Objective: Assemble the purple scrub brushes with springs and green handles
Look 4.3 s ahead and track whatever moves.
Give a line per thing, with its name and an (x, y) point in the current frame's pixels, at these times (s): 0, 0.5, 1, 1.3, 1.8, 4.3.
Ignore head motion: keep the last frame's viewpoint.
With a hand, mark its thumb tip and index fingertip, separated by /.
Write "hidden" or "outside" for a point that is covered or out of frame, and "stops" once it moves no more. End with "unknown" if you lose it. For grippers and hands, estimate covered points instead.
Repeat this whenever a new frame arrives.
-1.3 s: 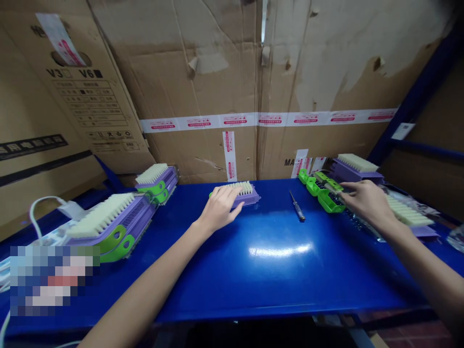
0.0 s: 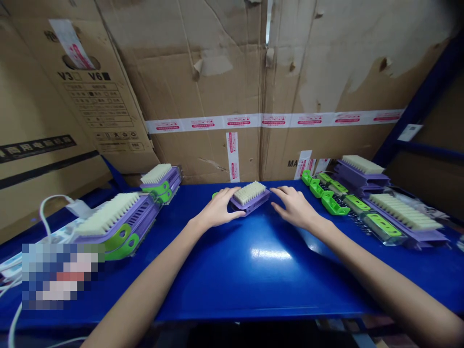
purple scrub brush with white bristles: (251, 197) (250, 199) (256, 189) (255, 197) (254, 197) (249, 207)
large purple scrub brush body: (406, 217) (406, 217) (406, 217) (406, 217) (406, 217) (284, 204)
green U-shaped handle: (215, 196) (218, 204) (254, 208) (303, 217) (348, 227) hidden
left hand: (244, 213)/(241, 187) (218, 212)/(222, 196) (258, 217)/(256, 202) (256, 219)/(254, 193) (248, 214)/(242, 197) (254, 196)/(247, 179)
right hand: (274, 202)/(270, 189) (267, 203)/(262, 192) (257, 212)/(253, 195) (303, 222)/(296, 208) (350, 228)/(346, 223) (286, 190)/(275, 197)

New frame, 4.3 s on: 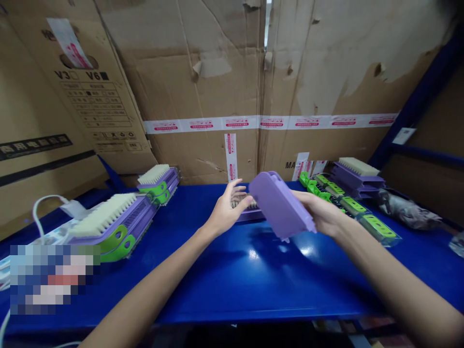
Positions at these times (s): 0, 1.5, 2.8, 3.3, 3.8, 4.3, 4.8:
purple scrub brush with white bristles: (246, 208) (250, 204) (333, 186) (406, 194) (401, 194) (414, 200) (414, 200)
large purple scrub brush body: (281, 205) hidden (407, 220) stops
small purple scrub brush: (157, 178) (157, 178) (157, 178) (157, 178) (157, 178) (157, 178) (168, 173)
left hand: (252, 197)/(245, 181) (249, 218)/(242, 193) (233, 205)/(229, 191) (221, 203)/(214, 197) (221, 204)/(214, 197) (208, 183)/(201, 178) (175, 174)/(158, 163)

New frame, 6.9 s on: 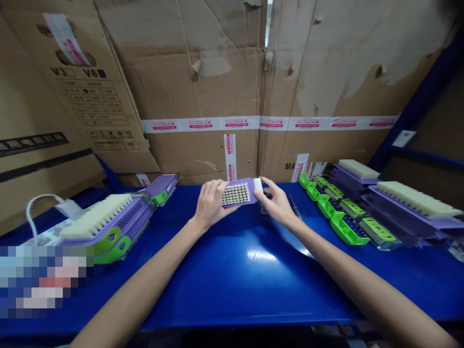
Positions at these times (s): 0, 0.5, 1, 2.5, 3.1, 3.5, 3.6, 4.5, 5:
small purple scrub brush: (238, 193) (230, 201) (234, 201) (223, 202) (220, 205) (224, 206) (224, 207) (242, 198) (241, 201)
green U-shaped handle: hidden (214, 218) (214, 217) (208, 196) (207, 198) (206, 198) (208, 199) (221, 208) (228, 213)
dark screwdriver: (294, 206) (292, 201) (285, 192) (255, 197) hidden hidden hidden hidden hidden
small white block insert: (258, 187) (246, 200) (246, 200) (247, 200) (249, 195) (263, 187) (266, 190) hidden hidden
left hand: (238, 203)/(230, 183) (234, 210)/(224, 188) (239, 209)/(234, 185) (248, 194)/(249, 190) (249, 187)/(250, 180) (255, 186)/(250, 180) (249, 193)/(242, 182) (241, 213)/(239, 201) (238, 219)/(232, 186)
right hand: (255, 191)/(257, 178) (289, 202)/(289, 198) (283, 191)/(278, 184) (259, 203)/(254, 198) (267, 194)/(268, 187) (259, 190)/(264, 178) (262, 191)/(268, 185) (250, 198)/(250, 180) (251, 215)/(248, 188)

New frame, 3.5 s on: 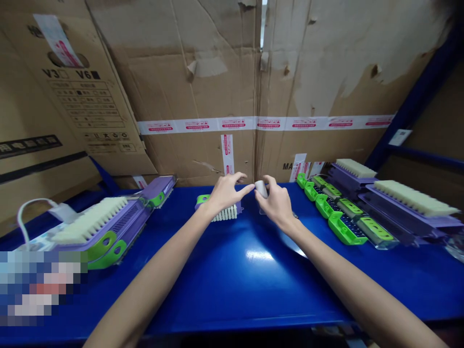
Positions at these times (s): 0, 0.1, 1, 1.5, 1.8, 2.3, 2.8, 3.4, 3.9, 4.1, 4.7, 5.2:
small purple scrub brush: (221, 208) (222, 209) (239, 200) (239, 203) (239, 208) (240, 210) (247, 203) (241, 202) (240, 198) stops
green U-shaped handle: (203, 200) (205, 201) (218, 210) (225, 215) (223, 216) (223, 216) (215, 204) (210, 204) (204, 204) stops
small green slotted plate: hidden hidden hidden hidden hidden hidden hidden hidden (232, 185) (254, 184) (259, 181) (271, 179)
thin metal spring: hidden hidden hidden hidden hidden hidden hidden hidden hidden (237, 184) (242, 199) (239, 210)
left hand: (252, 187)/(248, 181) (247, 194)/(240, 184) (239, 215)/(237, 202) (236, 220)/(230, 187) (233, 224)/(231, 194) (231, 222)/(232, 195) (225, 214)/(222, 191) (226, 205)/(227, 200) (201, 179)/(197, 179) (222, 189)/(217, 187) (234, 196)/(236, 196) (234, 209)/(236, 209)
right hand: (257, 191)/(262, 179) (260, 192)/(266, 186) (247, 200)/(247, 181) (249, 216)/(246, 189) (250, 218)/(245, 190) (250, 219)/(245, 194) (255, 214)/(251, 190) (251, 212)/(249, 187) (247, 200)/(252, 183) (254, 184)/(252, 180) (259, 189)/(258, 171) (269, 183)/(270, 175)

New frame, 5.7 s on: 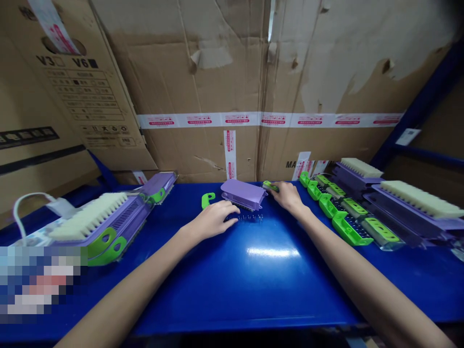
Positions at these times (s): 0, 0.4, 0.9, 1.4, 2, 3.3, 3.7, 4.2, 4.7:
green U-shaped handle: (207, 200) (207, 200) (207, 200) (207, 200) (207, 200) (207, 200) (207, 200) (207, 184) (199, 182)
clear plastic cap: (270, 189) (258, 182) (196, 180) hidden hidden hidden hidden (180, 185) (180, 185)
small white block insert: (263, 183) (258, 180) (197, 179) hidden hidden hidden hidden hidden hidden
small green slotted plate: (270, 186) (258, 175) (195, 175) (188, 181) (182, 179) stops
thin metal spring: (248, 218) (242, 225) (232, 237) (227, 223) (234, 220) hidden hidden hidden hidden
left hand: (237, 219)/(241, 215) (239, 194)/(242, 175) (200, 182)/(200, 172) (191, 187)/(191, 186) (181, 187)/(181, 183) (189, 190)/(183, 188) (203, 186)/(195, 185) (207, 192)/(202, 193) (197, 188)/(197, 189)
right hand: (270, 189)/(269, 186) (261, 184)/(259, 164) (237, 226)/(232, 217) (243, 235)/(233, 224) (247, 231)/(236, 215) (242, 226)/(230, 215) (247, 222)/(235, 210) (248, 222)/(236, 209) (251, 215)/(242, 200)

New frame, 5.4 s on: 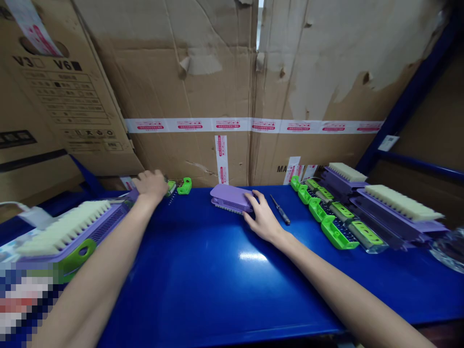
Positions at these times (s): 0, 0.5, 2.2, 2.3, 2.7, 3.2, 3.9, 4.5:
small purple scrub brush: (232, 199) (231, 200) hidden (146, 177) (148, 184) (153, 189) (147, 190) (147, 190)
small purple brush with green handle: (135, 193) hidden (223, 192) (223, 192) (223, 192) (223, 192) (236, 204) (222, 203)
clear plastic cap: hidden hidden (243, 184) (243, 184) (243, 184) (243, 184) (257, 205) (257, 209)
right hand: (245, 212)/(245, 194) (243, 214)/(244, 194) (246, 215)/(235, 196) (245, 216)/(235, 198) (243, 220)/(231, 202) (243, 217)/(233, 200) (253, 218)/(245, 189) (258, 201)/(264, 187)

